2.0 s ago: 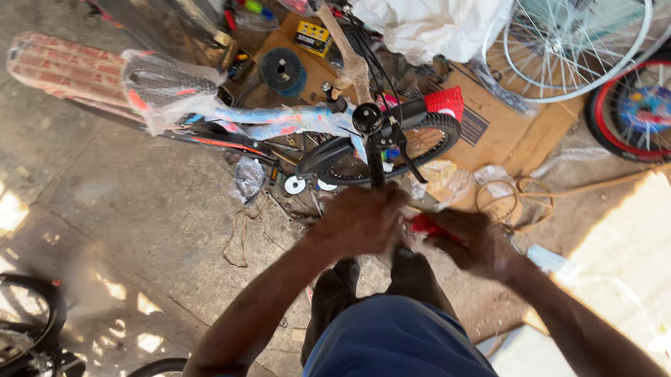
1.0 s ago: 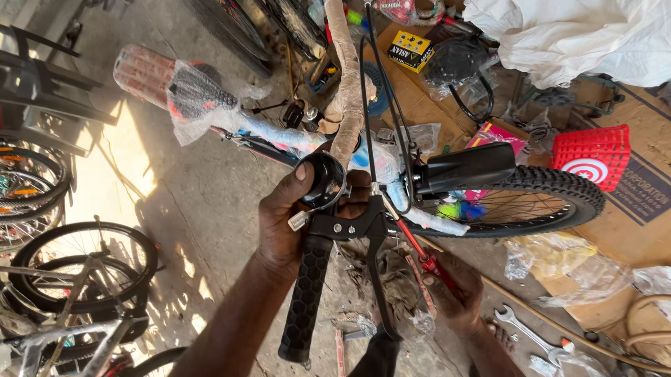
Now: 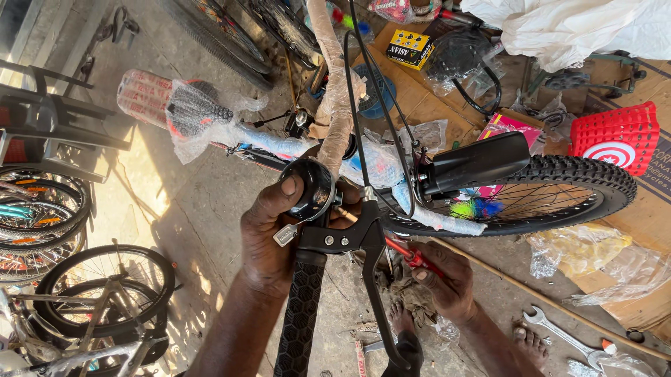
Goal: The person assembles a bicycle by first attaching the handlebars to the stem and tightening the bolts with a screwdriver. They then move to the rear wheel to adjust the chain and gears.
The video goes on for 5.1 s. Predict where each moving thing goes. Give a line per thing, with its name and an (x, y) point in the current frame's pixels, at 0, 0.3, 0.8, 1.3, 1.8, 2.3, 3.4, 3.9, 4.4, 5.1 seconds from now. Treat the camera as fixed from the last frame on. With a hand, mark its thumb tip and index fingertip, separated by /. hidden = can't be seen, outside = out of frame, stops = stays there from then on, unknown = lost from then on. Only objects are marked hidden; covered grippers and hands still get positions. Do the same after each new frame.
red-handled screwdriver: (404, 251) (404, 253) (420, 255) (402, 248) (397, 241) (399, 242) (388, 240) (404, 238) stops
blue plastic-wrapped bicycle: (294, 149) (287, 147) (298, 148) (302, 146) (306, 143) (308, 143) (294, 146) (269, 141) (285, 139) (292, 138)
black bicycle bell: (308, 188) (308, 197) (314, 202) (312, 201) (311, 199) (312, 200) (304, 205) (317, 190) (317, 195) (318, 198)
left hand: (292, 178)/(330, 156) (328, 171)/(332, 144) (337, 180)/(339, 184) (336, 179)/(347, 179) (335, 179)/(346, 181) (334, 178)/(341, 180) (324, 185)/(320, 143) (289, 195)/(323, 191) (283, 203)/(312, 196) (278, 204)/(305, 198)
right hand: (418, 272)/(413, 243) (423, 276)/(414, 248) (439, 280)/(435, 253) (419, 270)/(416, 241) (411, 256)/(426, 236) (411, 262)/(426, 239) (418, 252)/(391, 262) (413, 252)/(400, 231) (413, 241)/(415, 222) (416, 247)/(406, 222)

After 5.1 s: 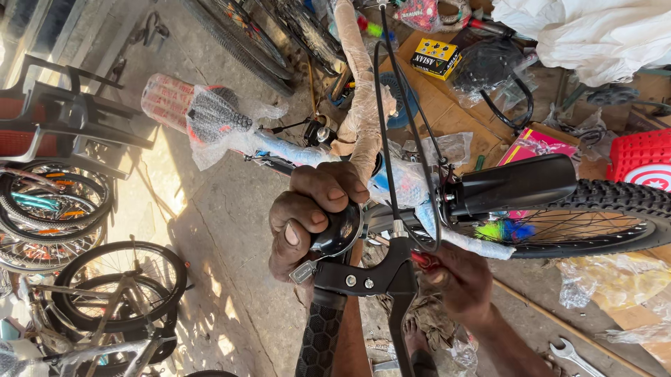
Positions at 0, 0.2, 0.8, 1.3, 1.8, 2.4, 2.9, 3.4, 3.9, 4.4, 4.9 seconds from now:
red-handled screwdriver: (421, 260) (421, 268) (424, 272) (419, 268) (415, 264) (432, 282) (419, 277) (407, 273) (416, 265) (426, 257) (435, 249)
blue plastic-wrapped bicycle: (309, 157) (308, 155) (315, 153) (299, 155) (278, 164) (201, 186) (257, 179) (272, 182) (268, 183) (252, 185) (235, 185)
black bicycle bell: (334, 226) (333, 224) (331, 223) (331, 221) (323, 223) (275, 225) (383, 225) (410, 207) (395, 216) (371, 226) (341, 227)
left hand: (290, 230)/(320, 226) (290, 229)/(318, 224) (286, 233)/(316, 228) (291, 229)/(324, 221) (295, 234)/(333, 214) (238, 211)/(309, 227) (343, 203)/(396, 185) (388, 199)/(383, 175) (372, 206)/(381, 183) (351, 217)/(378, 196) (311, 226)/(352, 210)
right hand: (438, 277)/(427, 247) (452, 279)/(425, 292) (444, 276)/(415, 280) (435, 276)/(416, 264) (446, 293)/(428, 286) (404, 311)/(416, 294) (394, 283)/(407, 269) (394, 273)/(408, 269) (406, 264)/(418, 263) (426, 272)/(415, 268) (390, 265)/(400, 249)

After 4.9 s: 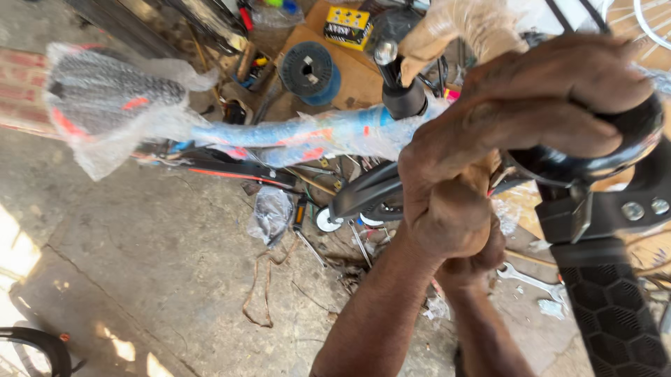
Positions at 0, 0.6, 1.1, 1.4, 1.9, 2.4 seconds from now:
red-handled screwdriver: (490, 195) (474, 296) outside outside outside outside
blue plastic-wrapped bicycle: (309, 136) (327, 144) (341, 177) (331, 196) (316, 191) (217, 203)
black bicycle bell: (587, 141) (596, 127) stops
left hand: (485, 168)/(541, 128) (443, 157)/(445, 140) (530, 192)/(610, 214) (479, 192)/(563, 219) (566, 200)/(558, 217) outside
right hand: (438, 228)/(441, 209) (484, 302)/(457, 288) outside outside outside outside

